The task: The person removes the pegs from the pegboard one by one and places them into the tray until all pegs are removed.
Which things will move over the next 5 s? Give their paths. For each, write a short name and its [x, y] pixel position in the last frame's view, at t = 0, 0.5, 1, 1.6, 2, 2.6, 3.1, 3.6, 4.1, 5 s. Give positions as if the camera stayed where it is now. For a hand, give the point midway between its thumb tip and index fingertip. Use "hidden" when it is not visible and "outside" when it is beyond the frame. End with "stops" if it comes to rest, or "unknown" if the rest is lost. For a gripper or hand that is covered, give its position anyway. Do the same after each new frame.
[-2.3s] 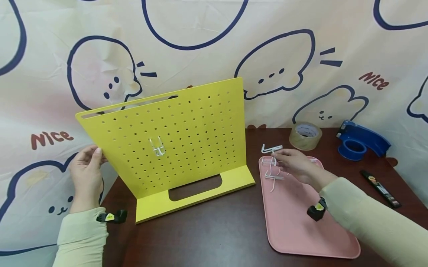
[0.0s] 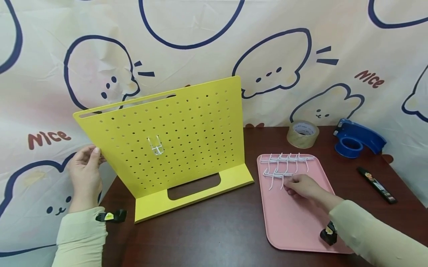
white metal peg hook: [156, 147] [156, 147] [156, 147] [156, 147] [156, 147] [156, 147] [156, 149] [163, 145] [208, 139] [278, 150]
right hand: [281, 186] [281, 188] [281, 189] [265, 177] [220, 157] [170, 146] [153, 151] [161, 157] [206, 150] [275, 159]

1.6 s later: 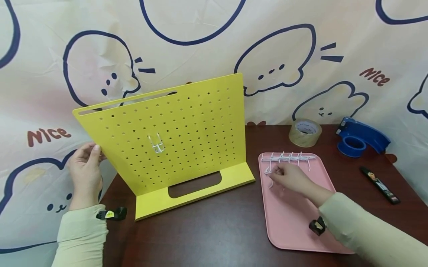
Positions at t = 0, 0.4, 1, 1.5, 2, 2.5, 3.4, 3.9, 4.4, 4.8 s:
white metal peg hook: [158, 145] [158, 145] [158, 145] [157, 147] [164, 143] [210, 137] [280, 149] [291, 155] [299, 165] [298, 171]
right hand: [267, 176] [221, 156] [171, 145] [153, 149] [162, 156] [207, 149] [277, 158] [287, 165] [296, 175] [295, 182]

